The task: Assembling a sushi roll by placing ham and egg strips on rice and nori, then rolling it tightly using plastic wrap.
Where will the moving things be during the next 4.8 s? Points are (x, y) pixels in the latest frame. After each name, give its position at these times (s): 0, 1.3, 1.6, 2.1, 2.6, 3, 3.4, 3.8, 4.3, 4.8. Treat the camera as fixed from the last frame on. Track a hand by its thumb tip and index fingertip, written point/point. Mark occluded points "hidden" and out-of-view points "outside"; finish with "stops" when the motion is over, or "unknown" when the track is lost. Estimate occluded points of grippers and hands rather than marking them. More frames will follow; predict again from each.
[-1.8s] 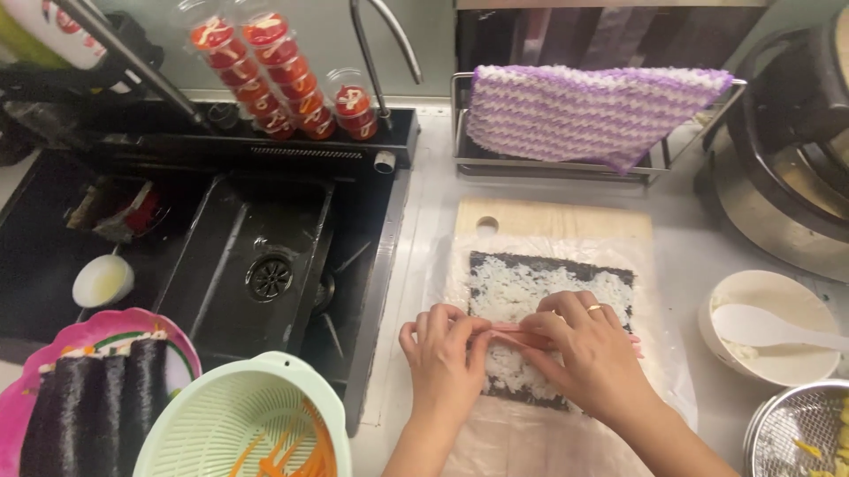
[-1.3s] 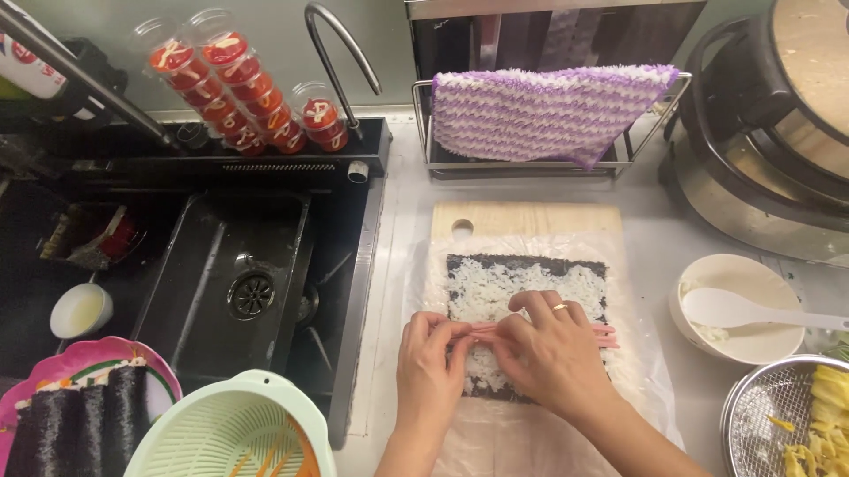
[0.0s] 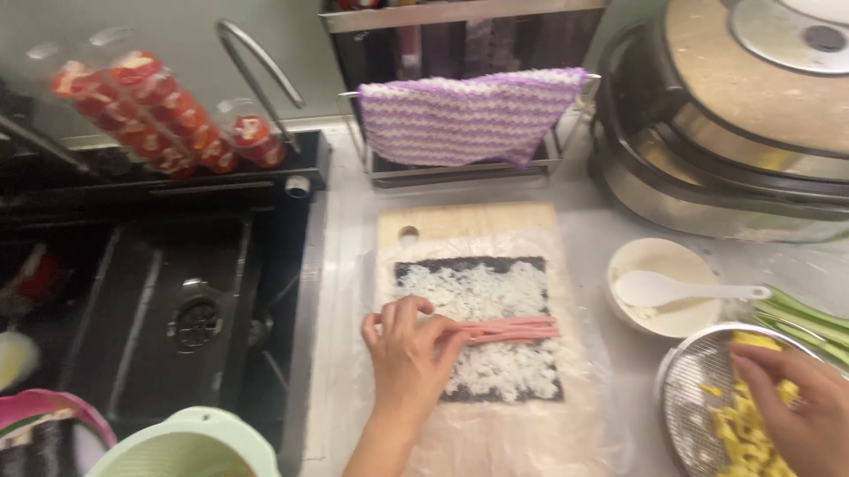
yellow egg strip: hidden (794, 357) (557, 332) (423, 324) (424, 297) (426, 306) (451, 318) (465, 319) hidden hidden
yellow egg strip: hidden hidden (545, 368) (520, 396) (520, 396) (520, 396) (520, 396) (526, 393) (481, 346) (436, 320)
left hand: (467, 335)/(455, 335) (464, 344)/(459, 327) (507, 359)/(518, 306) (418, 324)/(431, 303) (424, 306)/(429, 282) (417, 310)/(422, 297) (425, 322)/(428, 319) (468, 352)/(478, 336) (462, 339)/(472, 325) (407, 330)/(410, 329)
right hand: (736, 364)/(733, 346) (797, 354)/(783, 369) (590, 329)/(570, 337) (466, 327)/(457, 320) (445, 299)/(446, 293) (452, 312)/(446, 304) (485, 322)/(483, 313) (536, 392)/(547, 392) (493, 359)/(490, 336) (476, 322)/(470, 323)

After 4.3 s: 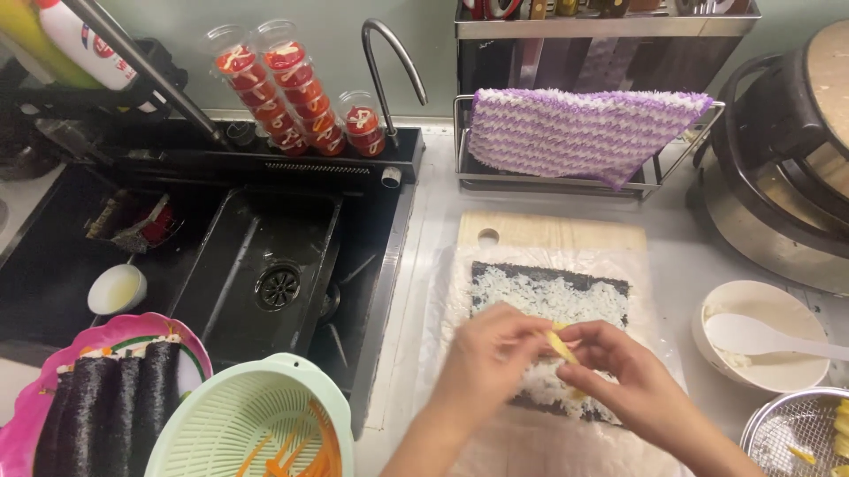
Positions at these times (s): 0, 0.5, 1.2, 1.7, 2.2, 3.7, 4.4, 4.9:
yellow egg strip: (561, 347) (509, 319) (486, 319) stops
yellow egg strip: hidden hidden outside outside (547, 326) (576, 330) hidden hidden
yellow egg strip: hidden hidden hidden hidden hidden outside (581, 316) (584, 308)
left hand: (540, 339)/(551, 328) (474, 325)/(478, 325) (549, 332)/(546, 327) (535, 337)/(540, 316) (515, 337)/(536, 314) (594, 335)/(602, 317) (579, 305)/(585, 299) (593, 323)/(590, 311)
right hand: (562, 368)/(560, 346) (546, 330)/(539, 331) outside outside (569, 327)/(568, 331) outside/(847, 431) (600, 320)/(589, 310) (606, 305)/(597, 294)

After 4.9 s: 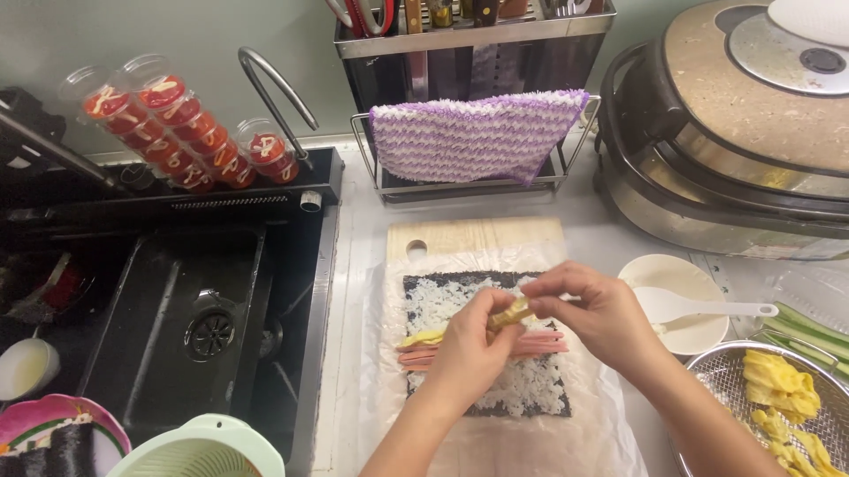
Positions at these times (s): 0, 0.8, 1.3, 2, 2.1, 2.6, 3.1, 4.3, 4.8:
yellow egg strip: (511, 311) (540, 334) (540, 334) hidden hidden hidden hidden hidden hidden
yellow egg strip: hidden hidden (765, 470) (539, 326) (540, 330) (540, 330) hidden hidden hidden
yellow egg strip: hidden hidden hidden hidden hidden outside (653, 351) hidden hidden
yellow egg strip: hidden hidden hidden hidden hidden hidden hidden outside (694, 390)
left hand: (520, 325)/(517, 313) (531, 337)/(527, 331) (508, 333)/(512, 322) (513, 332)/(520, 324) (516, 335)/(520, 330) (511, 337)/(517, 327) (501, 332)/(516, 313) (510, 317)/(503, 315) (510, 332)/(515, 304)
right hand: (531, 305)/(522, 295) (662, 362)/(653, 347) (728, 463)/(740, 463) (565, 327)/(556, 321) (642, 342)/(629, 332) outside (654, 367)/(654, 359) outside (707, 413)/(716, 407)

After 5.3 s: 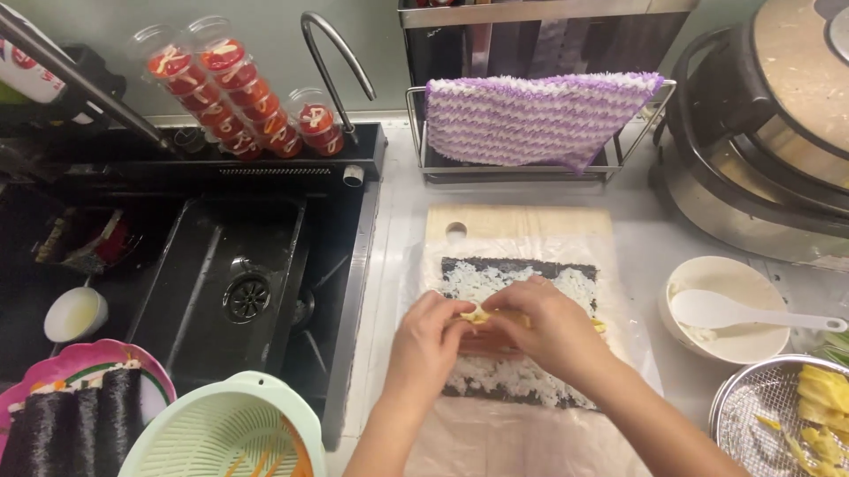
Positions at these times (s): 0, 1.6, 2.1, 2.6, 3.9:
yellow egg strip: hidden (780, 352) (458, 327) (474, 326) hidden
left hand: (465, 322)/(474, 309) (444, 319)/(454, 293) (449, 338)/(456, 318) (469, 339)/(468, 320) (490, 335)/(493, 314)
right hand: (492, 318)/(489, 313) (746, 371)/(733, 375) (472, 325)/(478, 322) (593, 356)/(594, 346) outside

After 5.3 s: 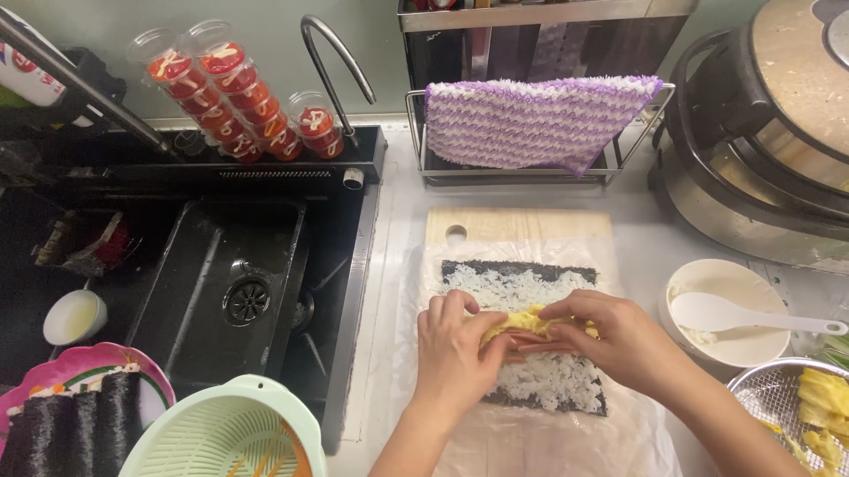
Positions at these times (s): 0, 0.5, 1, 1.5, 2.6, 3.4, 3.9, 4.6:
clump of yellow egg strips: (523, 322) (530, 326) (564, 327) (564, 327) (564, 327) hidden hidden hidden
yellow egg strip: hidden hidden hidden (812, 399) (759, 374) (544, 326) hidden hidden
yellow egg strip: hidden hidden hidden hidden hidden (717, 372) (817, 454) hidden
left hand: (502, 336)/(502, 320) (516, 342)/(521, 315) (538, 339)/(548, 313) (532, 343)/(549, 331) (474, 338)/(487, 305) (516, 349)/(519, 314) (516, 344)/(523, 317) (496, 332)/(510, 299)
right hand: (555, 328)/(541, 322) (544, 335)/(535, 324) (581, 346)/(578, 315) (818, 404)/(806, 393) (803, 398)/(809, 373) (754, 396)/(758, 393) (811, 459)/(834, 473) (815, 378)/(819, 375)

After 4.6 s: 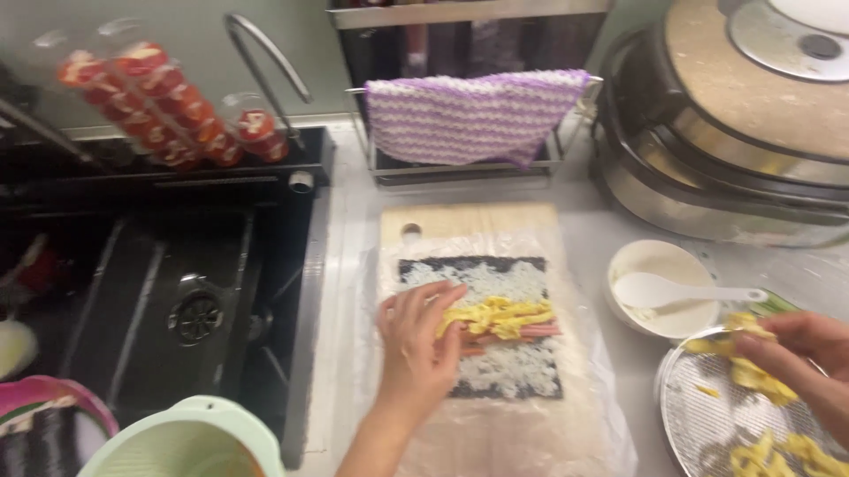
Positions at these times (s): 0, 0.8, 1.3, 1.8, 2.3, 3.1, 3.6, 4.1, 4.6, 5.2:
nori sheet spread with rice: (478, 329) (478, 329) (478, 329) (478, 329) (478, 329) (478, 326) (476, 322) (476, 299) (477, 296) (480, 289)
bunch of pink ham strips: (482, 341) (482, 341) (482, 341) (482, 341) (482, 341) (482, 341) (474, 343) (461, 323) hidden hidden
clump of yellow egg strips: (732, 341) (497, 317) (495, 317) (499, 317) (498, 314) (498, 314) (494, 314) (490, 306) (483, 307) hidden
left hand: (452, 325)/(463, 292) (464, 315)/(473, 307) (463, 324)/(471, 309) (437, 323)/(457, 301) (420, 332)/(429, 310) (508, 397)/(495, 384) (501, 363)/(490, 351) (467, 347)/(461, 299) (464, 326)/(465, 317) (453, 288)/(452, 310)
right hand: (739, 340)/(743, 337) (520, 295)/(505, 293) (523, 321)/(510, 312) (572, 297)/(530, 289) (539, 316)/(523, 298) (543, 367)/(522, 367) (514, 359)/(520, 350) (512, 330)/(519, 320) (513, 327)/(496, 300) (503, 287)/(512, 302)

